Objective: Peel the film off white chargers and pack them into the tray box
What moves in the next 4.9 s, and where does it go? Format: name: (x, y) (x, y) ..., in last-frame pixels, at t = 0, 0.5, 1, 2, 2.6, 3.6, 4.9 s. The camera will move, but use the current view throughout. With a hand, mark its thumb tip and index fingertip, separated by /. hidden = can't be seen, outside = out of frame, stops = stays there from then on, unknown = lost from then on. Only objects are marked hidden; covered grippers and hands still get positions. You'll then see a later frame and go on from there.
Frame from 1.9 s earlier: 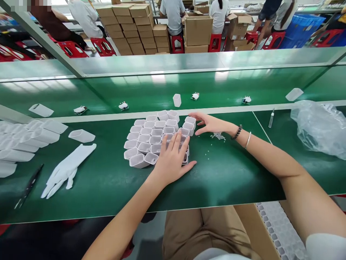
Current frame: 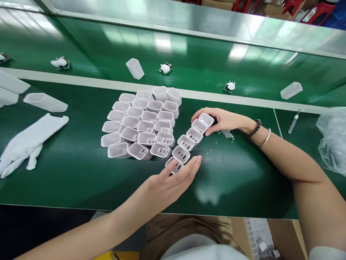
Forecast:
cluster of white charger shells: (142, 124) (142, 124) (144, 123) (155, 129) (156, 139) (161, 142) (159, 139)
row of white charger shells: (189, 142) (189, 142) (189, 142) (189, 144) (191, 151) (192, 159) (192, 159)
right hand: (204, 138)/(192, 120) (189, 73)/(179, 80) (238, 79)/(219, 79) (210, 72)/(185, 91) (203, 90)/(181, 101) (214, 83)/(201, 97) (210, 83)/(197, 95)

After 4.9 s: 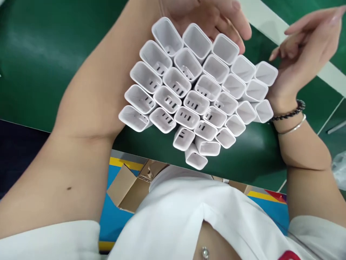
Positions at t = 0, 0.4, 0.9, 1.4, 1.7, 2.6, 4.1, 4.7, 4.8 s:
row of white charger shells: (228, 134) (228, 134) (228, 134) (228, 134) (228, 134) (233, 114) (229, 134) hidden hidden
white charger shell: hidden hidden hidden hidden hidden hidden hidden (216, 143) (248, 172)
left hand: (230, 16)/(242, 39) (238, 18)/(241, 45) (232, 31)/(232, 50) outside unknown
right hand: outside/(288, 32) (325, 12)/(281, 42) (303, 22)/(279, 47) (331, 8)/(279, 45) outside/(336, 34) (279, 53)/(252, 56) (252, 121)/(248, 101) (245, 126)/(234, 113) (246, 123)/(237, 107)

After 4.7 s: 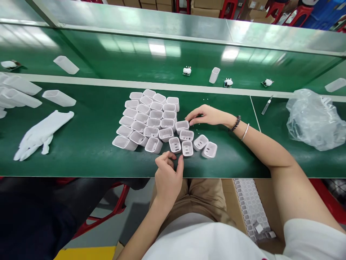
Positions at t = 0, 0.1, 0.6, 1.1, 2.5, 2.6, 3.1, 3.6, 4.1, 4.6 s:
white charger shell: (201, 142) (201, 142) (201, 142) (201, 142) (209, 145) (199, 138) (188, 131) stops
white charger shell: (187, 149) (222, 161) (222, 161) (222, 161) (171, 158) (168, 157) (172, 156) (167, 158) (171, 152) (173, 146)
white charger shell: (187, 136) (187, 136) (187, 136) (187, 136) (187, 136) (187, 136) (187, 136) (205, 148) (188, 145) (192, 144)
left hand: (180, 158)/(169, 154) (181, 160)/(171, 154) (218, 208)/(226, 205) (200, 190)/(199, 183) (173, 164)/(167, 150) (170, 166)/(163, 153) (166, 166)/(171, 154) (168, 167)/(162, 155) (165, 166)/(160, 154) (172, 159)/(171, 148)
right hand: (189, 125)/(183, 122) (188, 123)/(181, 118) (293, 189)/(266, 177) (250, 187)/(252, 181) (208, 149)/(204, 141) (202, 140)/(198, 139) (194, 161)/(197, 147) (204, 155)/(205, 146) (183, 149)/(182, 134) (184, 142)/(181, 130)

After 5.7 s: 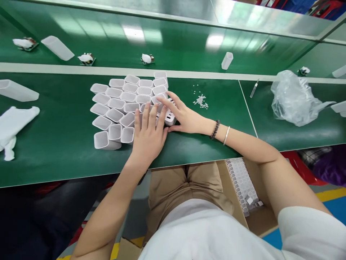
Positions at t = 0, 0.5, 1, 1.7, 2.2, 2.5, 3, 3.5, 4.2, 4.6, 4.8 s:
white charger shell: (170, 118) (169, 113) (170, 114) (180, 134) (185, 137) (182, 137) (178, 139) (178, 140) (177, 143) (180, 137) (181, 137)
left hand: (169, 128)/(167, 106) (152, 137)/(134, 108) (180, 121)/(177, 111) (186, 138)/(177, 129) (189, 140)/(182, 132) (188, 140)/(183, 133) (187, 141)/(185, 134) (188, 141)/(186, 134) (187, 144)/(187, 141) (188, 138)/(187, 133) (188, 138)/(186, 133)
right hand: (167, 130)/(156, 98) (207, 106)/(204, 102) (206, 128)/(207, 128) (206, 128)/(206, 130) (195, 129)/(195, 134) (185, 128)/(185, 132) (180, 135)/(178, 139) (179, 139)/(179, 140) (175, 145)/(184, 141) (180, 138)/(181, 137) (180, 136)/(181, 136)

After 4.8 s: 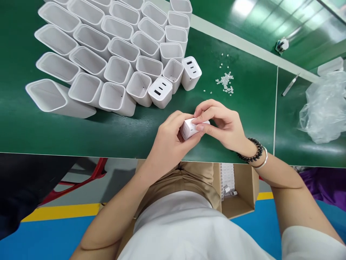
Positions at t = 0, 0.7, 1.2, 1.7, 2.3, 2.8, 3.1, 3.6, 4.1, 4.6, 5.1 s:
white charger shell: (193, 128) (192, 128) (192, 129) (192, 129) (191, 130) (194, 131) (193, 132) (193, 134) (195, 137) (196, 149) (207, 183)
left hand: (202, 132)/(201, 125) (203, 132)/(199, 129) (203, 132)/(199, 129) (201, 134)/(198, 130) (200, 135)/(197, 131) (195, 142)/(204, 137) (194, 142)/(207, 134) (193, 144)/(208, 135) (191, 149)/(204, 138) (192, 159)/(204, 142) (204, 195)/(210, 166)
right hand: (195, 128)/(195, 127) (194, 127)/(194, 128) (191, 132)/(195, 129) (192, 133)/(197, 129) (190, 133)/(199, 133) (194, 140)/(202, 141) (196, 139)/(202, 142) (195, 145)/(204, 148) (193, 147)/(205, 149) (211, 150)/(214, 149) (186, 212)/(191, 185)

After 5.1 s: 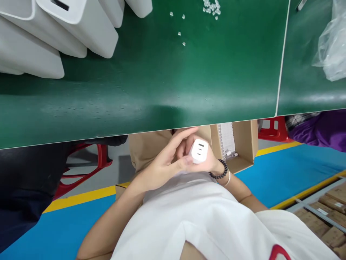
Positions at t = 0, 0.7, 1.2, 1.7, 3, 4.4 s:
white charger shell: (199, 150) (201, 135) (201, 139) (201, 137) (200, 136) (191, 165)
left hand: (195, 163)/(200, 131) (205, 144)/(190, 144) unknown
right hand: (179, 181)/(183, 155) (180, 133)/(191, 131) (183, 137)/(192, 137) (183, 132)/(190, 134) (187, 131)/(193, 132) (192, 194)/(181, 177)

